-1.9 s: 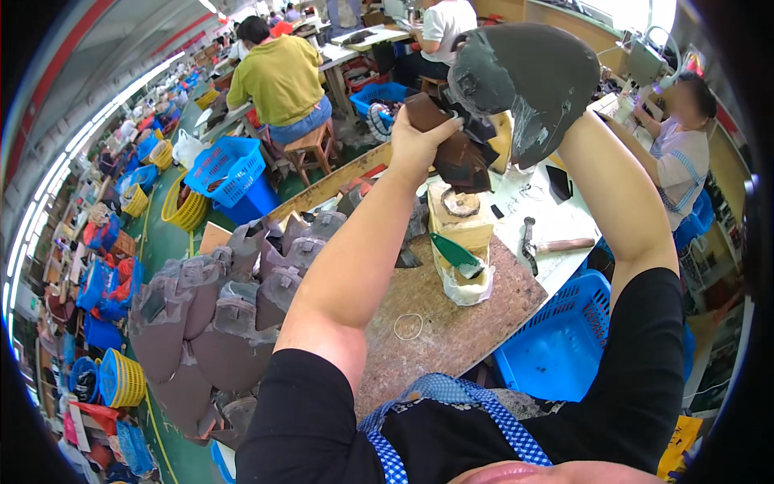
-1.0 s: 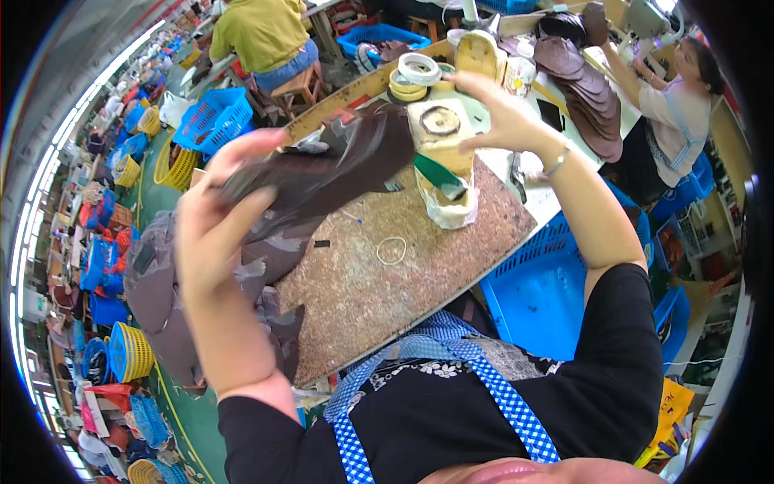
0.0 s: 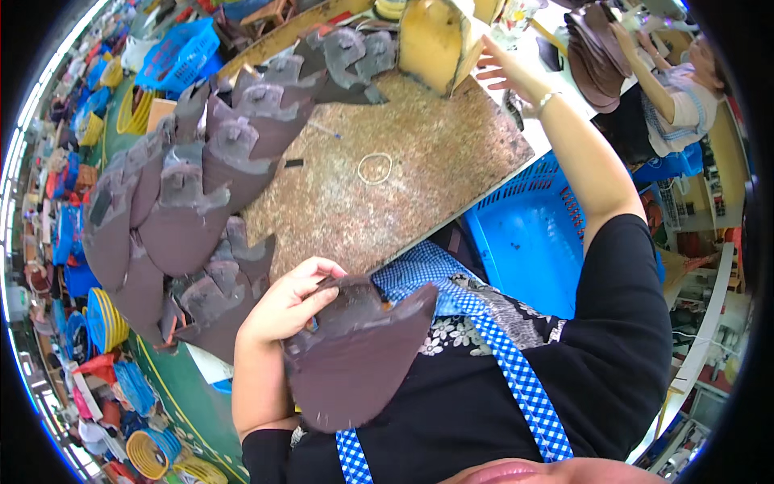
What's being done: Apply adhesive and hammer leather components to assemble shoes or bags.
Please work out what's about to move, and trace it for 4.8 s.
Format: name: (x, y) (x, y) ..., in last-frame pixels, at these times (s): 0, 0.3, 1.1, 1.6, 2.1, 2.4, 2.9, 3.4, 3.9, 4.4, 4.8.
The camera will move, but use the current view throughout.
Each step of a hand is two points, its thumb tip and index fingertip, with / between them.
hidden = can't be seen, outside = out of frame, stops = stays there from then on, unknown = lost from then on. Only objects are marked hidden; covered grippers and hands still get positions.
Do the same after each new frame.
brown leather shoe upper with white marks: (353, 353) (367, 347) (380, 328) (368, 328) (360, 321) (363, 321) (361, 323) (364, 312) (359, 319) stops
metal hammer with wooden handle: (515, 109) (520, 104) (383, 212) (382, 206) (386, 200) (382, 216) (377, 232) (419, 272) (425, 264) (418, 246) (415, 268)
left hand: (335, 293)/(343, 286) (352, 307)/(359, 290) (343, 295)/(347, 274) (313, 291)/(310, 270) (313, 284)/(292, 248) (293, 286)/(270, 254) (343, 278)/(346, 263) (346, 264)/(349, 242) (344, 266)/(349, 255) (343, 272)/(348, 257) (340, 261)/(343, 247)
right hand: (482, 37)/(475, 53) (532, 109)/(525, 96) (374, 272)/(380, 253) (368, 265)/(371, 242) (367, 259)/(374, 247) (364, 269)/(375, 256) (365, 276)/(372, 256) (410, 274)/(390, 256) (402, 268)/(399, 251) (407, 254)/(394, 241) (404, 265)/(388, 250)

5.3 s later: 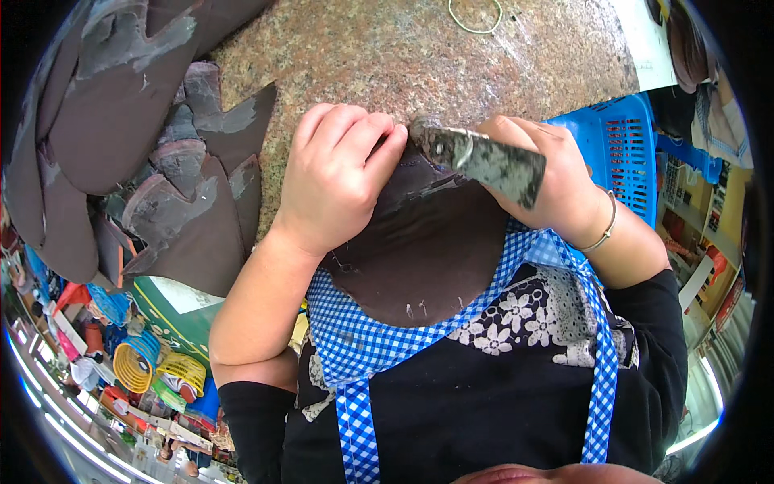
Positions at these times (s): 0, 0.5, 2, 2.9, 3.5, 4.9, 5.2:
metal hammer with wooden handle: (478, 157) (464, 154) (458, 137) (467, 135) (444, 165) (415, 148) (418, 138)
left hand: (385, 158)/(395, 134) (384, 150)/(390, 127) (361, 157)/(359, 133) (360, 172)/(368, 146) (357, 168)/(362, 145) (352, 177)/(346, 166) (345, 176)/(341, 166)
right hand: (489, 163)/(489, 139) (463, 162)/(482, 138) (458, 156)/(470, 129) (462, 148)/(453, 122) (458, 154)/(444, 131) (420, 164)/(422, 137) (416, 155)/(418, 127)

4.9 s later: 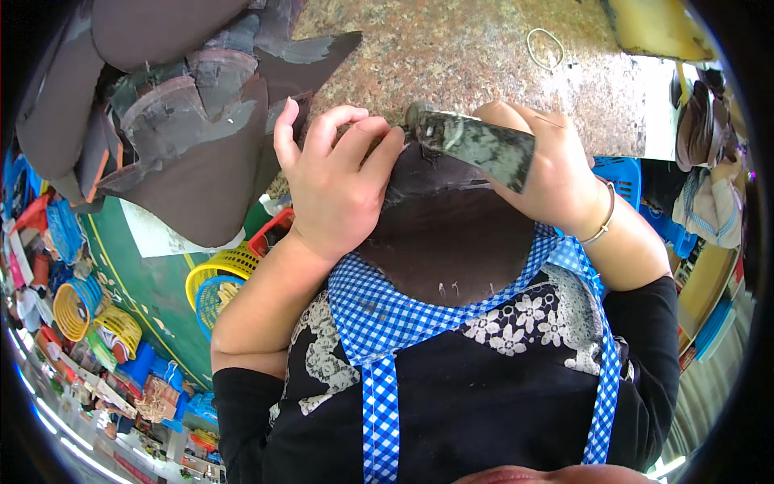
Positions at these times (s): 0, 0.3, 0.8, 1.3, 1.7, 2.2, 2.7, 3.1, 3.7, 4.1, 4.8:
brown leather shoe upper with white marks: (445, 224) (443, 221) (445, 229) (443, 232) (448, 231) (450, 232) (444, 237) (445, 218) (452, 222) (453, 211) hidden
metal hammer with wooden handle: (472, 142) (479, 133) (454, 161) (436, 148) (445, 148) (429, 149) (428, 174) (552, 92) (493, 152) (563, 100) (658, 143)
left hand: (391, 153)/(392, 139) (385, 149)/(388, 138) (385, 149)/(381, 138) (379, 154)/(373, 138) (385, 162)/(380, 151) (383, 173)/(382, 161) (379, 170)/(366, 163) (382, 157)/(367, 141) (390, 158)/(386, 136) (402, 154)/(396, 128) outside
right hand: (469, 157)/(484, 133) (469, 148)/(485, 123) (456, 160)/(470, 132) (436, 156)/(468, 130) (443, 155)/(471, 129) (433, 152)/(465, 126) (443, 162)/(461, 140) (501, 116)/(494, 90) (498, 165)/(500, 140) (538, 120)/(545, 102) (649, 137)/(641, 142)

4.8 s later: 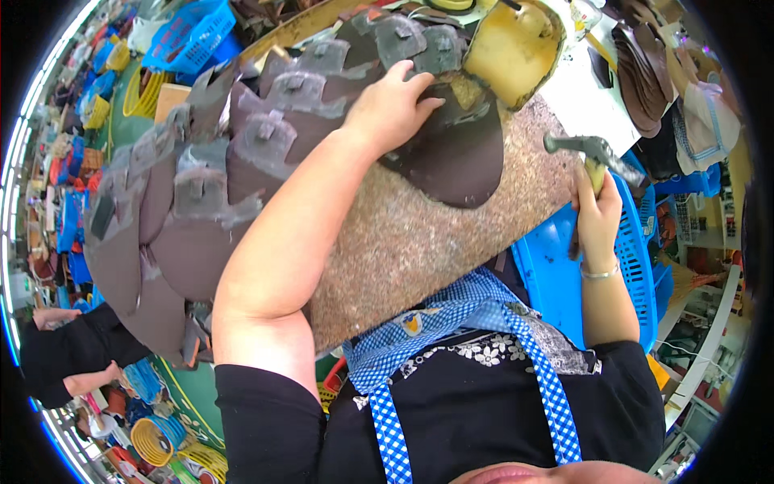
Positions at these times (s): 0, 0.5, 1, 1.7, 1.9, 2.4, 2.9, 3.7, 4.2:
brown leather shoe upper with white marks: (445, 148) (343, 161) stops
metal hammer with wooden handle: (593, 160) (533, 178) stops
brown leather shoe upper: (440, 51) (440, 51) outside outside (217, 0) (354, 183) (356, 352) (353, 373) (254, 334)
brown leather shoe upper: (397, 44) (376, 62) (267, 16) (160, 262) stops
left hand: (430, 93)/(424, 70) (383, 39)/(371, 18) (243, 21)/(219, 24) (300, 198)/(210, 108) (408, 167)/(391, 131) (221, 72)/(150, 61) (333, 361)/(156, 250) (257, 357)/(246, 342) (209, 333)/(190, 311)
right hand: (578, 165)/(575, 174) (495, 151)/(506, 116) outside unknown

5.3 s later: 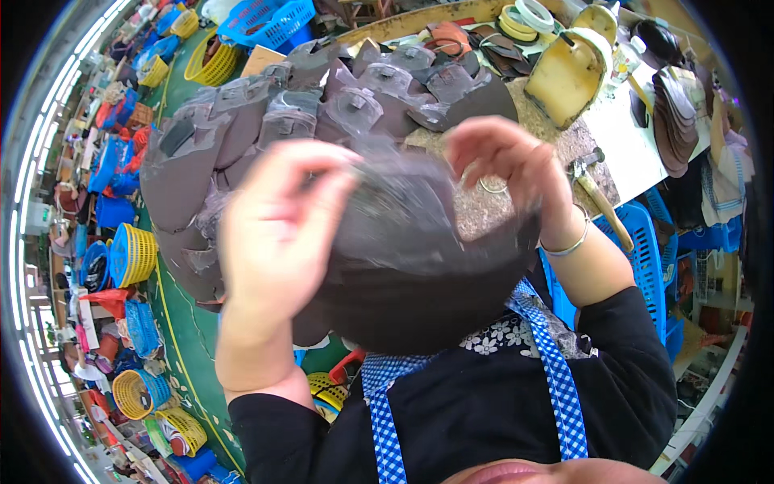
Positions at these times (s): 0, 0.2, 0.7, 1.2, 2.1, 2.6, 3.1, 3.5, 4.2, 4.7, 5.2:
metal hammer with wooden handle: (593, 181) (593, 181) (593, 181) (588, 176) (497, 244) (490, 257) (495, 249) (483, 247) (475, 252) (477, 242) (465, 256)
brown leather shoe upper: (417, 257) (448, 322) (461, 321) (452, 304) (452, 309) stops
left hand: (346, 176)/(347, 160) (426, 252)/(420, 252) (449, 273)/(448, 259) (449, 258)/(461, 241) (439, 267)/(453, 252) (440, 263)/(456, 248) (441, 261)/(450, 250) (439, 264)/(450, 251) (439, 268)/(447, 253) (433, 269)/(438, 260) (431, 268)/(434, 256)
right hand: (497, 153)/(460, 143) (448, 264)/(451, 254) (507, 246)/(504, 245) (590, 187)/(599, 166) (506, 265)/(503, 249) (502, 273)/(497, 254) (502, 272)/(497, 254) (493, 267)/(494, 252) (488, 269)/(491, 252) (493, 259)/(492, 246) (485, 267)/(484, 252)

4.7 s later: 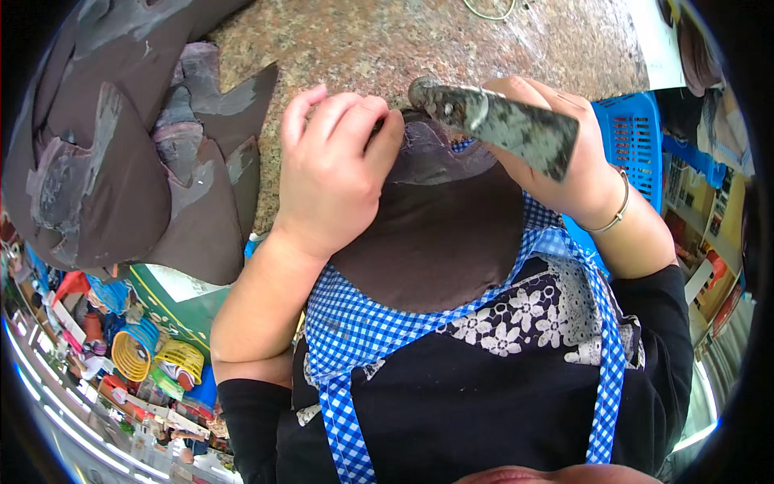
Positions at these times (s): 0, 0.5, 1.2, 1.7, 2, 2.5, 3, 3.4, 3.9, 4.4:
metal hammer with wooden handle: (496, 121) (471, 150) (460, 149) (443, 152) (428, 145) (400, 141) (392, 148) (389, 169) (365, 159) (375, 160)
left hand: (384, 143)/(392, 129) (380, 143)/(385, 122) (373, 149)/(375, 127) (369, 160)/(375, 134) (369, 153)/(369, 130) (361, 155)/(359, 136) (355, 161)/(347, 147) (357, 162)/(345, 150) (359, 165)/(351, 155) (366, 169)/(350, 157)
right hand: (490, 131)/(494, 112) (477, 144)/(480, 120) (470, 138)/(466, 115) (451, 135)/(463, 111) (442, 138)/(455, 112) (426, 137)/(444, 108) (420, 143)/(431, 109) (418, 149)/(423, 116) (402, 148)/(414, 117) (408, 149)/(414, 120)

